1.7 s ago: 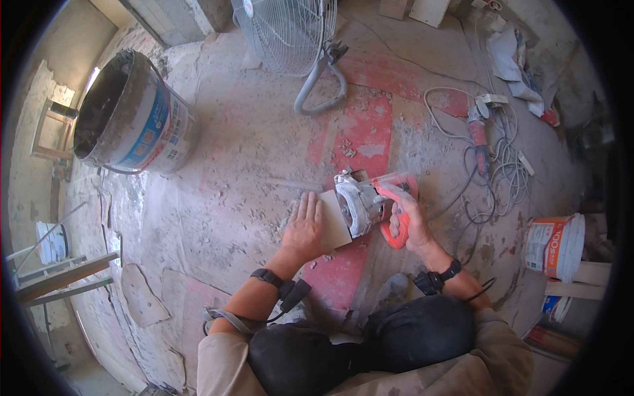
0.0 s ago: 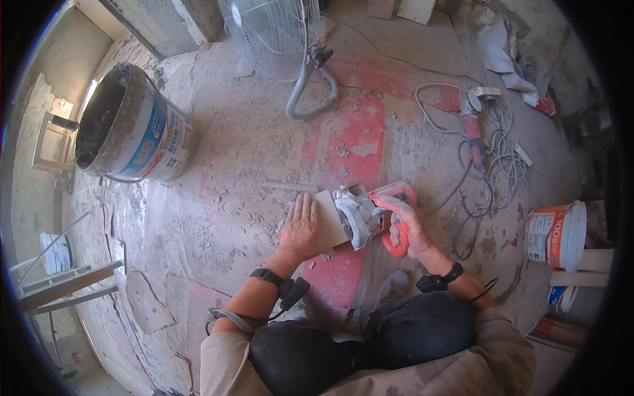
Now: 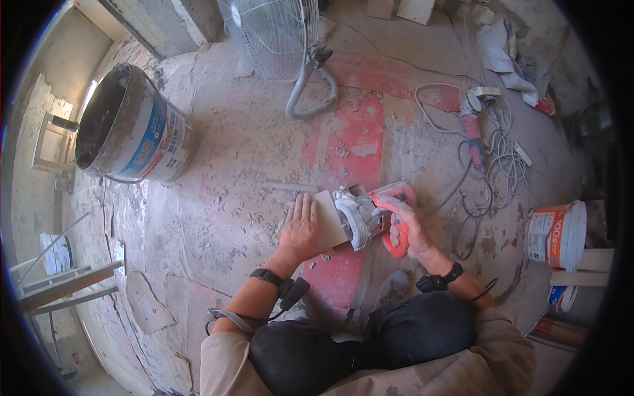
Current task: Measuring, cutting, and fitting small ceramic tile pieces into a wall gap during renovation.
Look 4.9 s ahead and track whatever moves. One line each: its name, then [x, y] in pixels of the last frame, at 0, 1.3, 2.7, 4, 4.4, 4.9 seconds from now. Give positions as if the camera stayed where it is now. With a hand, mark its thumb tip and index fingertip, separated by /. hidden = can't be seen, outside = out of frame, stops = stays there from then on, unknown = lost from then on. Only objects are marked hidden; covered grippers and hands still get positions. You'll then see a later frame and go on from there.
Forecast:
red handheld tile saw: [374, 213] [373, 208] [368, 199] [365, 192] [361, 190] [374, 217]
right hand: [399, 203]/[391, 197] [399, 203]/[383, 204] [395, 190]/[380, 188] [389, 183]/[375, 178] [382, 180]/[371, 176] [398, 208]/[384, 203]

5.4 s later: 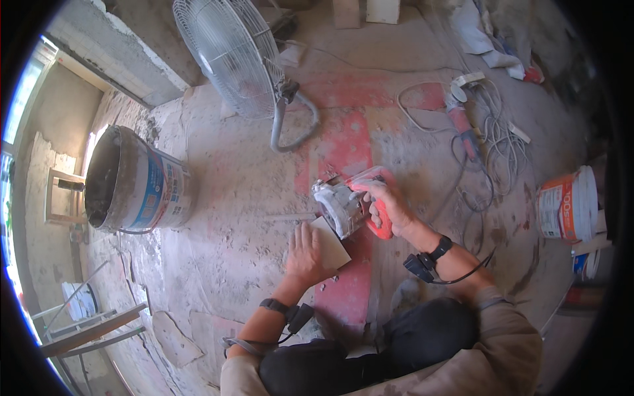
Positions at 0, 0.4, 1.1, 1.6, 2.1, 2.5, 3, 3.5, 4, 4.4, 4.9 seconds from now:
red handheld tile saw: [354, 203] [383, 183] [349, 160] [349, 160] hidden hidden hidden hidden hidden hidden hidden
small beige ceramic tile: [327, 247] [298, 239] [150, 382] hidden hidden [13, 205] [22, 144] [49, 80] [68, 49] [75, 23] [76, 14]
left hand: [334, 269]/[315, 224] [312, 266]/[282, 226] outside/[161, 355] unknown
right hand: [372, 182]/[360, 185] [420, 152]/[403, 167] [211, 340]/[222, 322] unknown

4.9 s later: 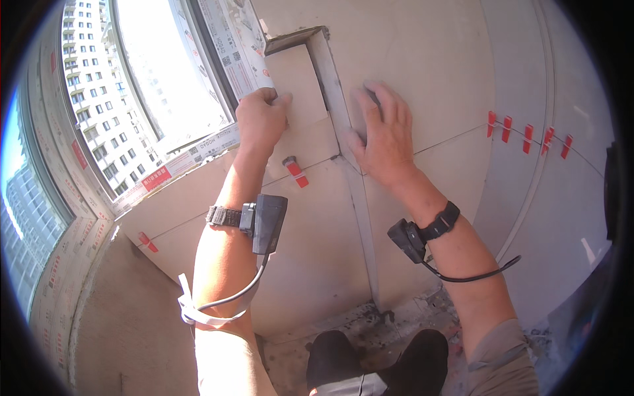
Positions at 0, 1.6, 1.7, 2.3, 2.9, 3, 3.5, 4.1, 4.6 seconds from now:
small beige ceramic tile: [295, 86] [301, 80] [300, 80] [300, 78] [302, 75] [304, 75] [306, 74] [307, 74] [303, 79]
left hand: [287, 95]/[281, 100] [293, 90]/[278, 91] [293, 89]/[278, 90] [312, 94]/[265, 62] [302, 100]/[272, 72] [301, 104]/[278, 77] [309, 114]/[289, 86] [304, 111]/[289, 87] [304, 104]/[290, 89]
right hand: [352, 128]/[359, 90] [353, 129]/[356, 91] [354, 129]/[357, 91] [356, 135]/[358, 95] [310, 85]/[301, 65] [313, 86]/[305, 67] [326, 92]/[315, 80] [321, 101]/[306, 87] [358, 105]/[344, 68]

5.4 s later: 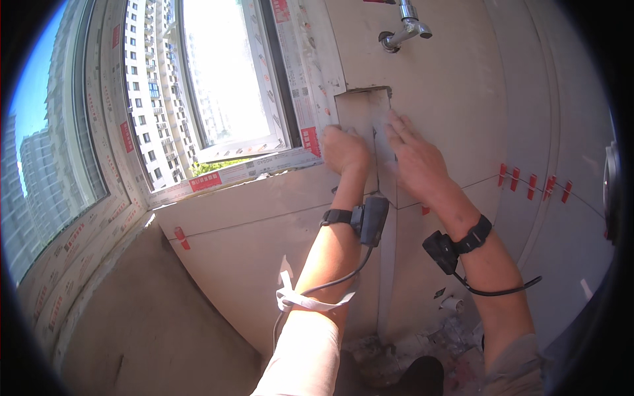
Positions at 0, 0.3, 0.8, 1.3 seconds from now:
small beige ceramic tile: [354, 121] [354, 120] [338, 147] [385, 333]
left hand: [350, 128]/[337, 130] [350, 125]/[338, 129] [335, 161]/[330, 162] [383, 335]/[382, 331]
right hand: [394, 160]/[391, 126] [395, 161]/[392, 125] [397, 161]/[393, 126] [395, 337]/[394, 332]

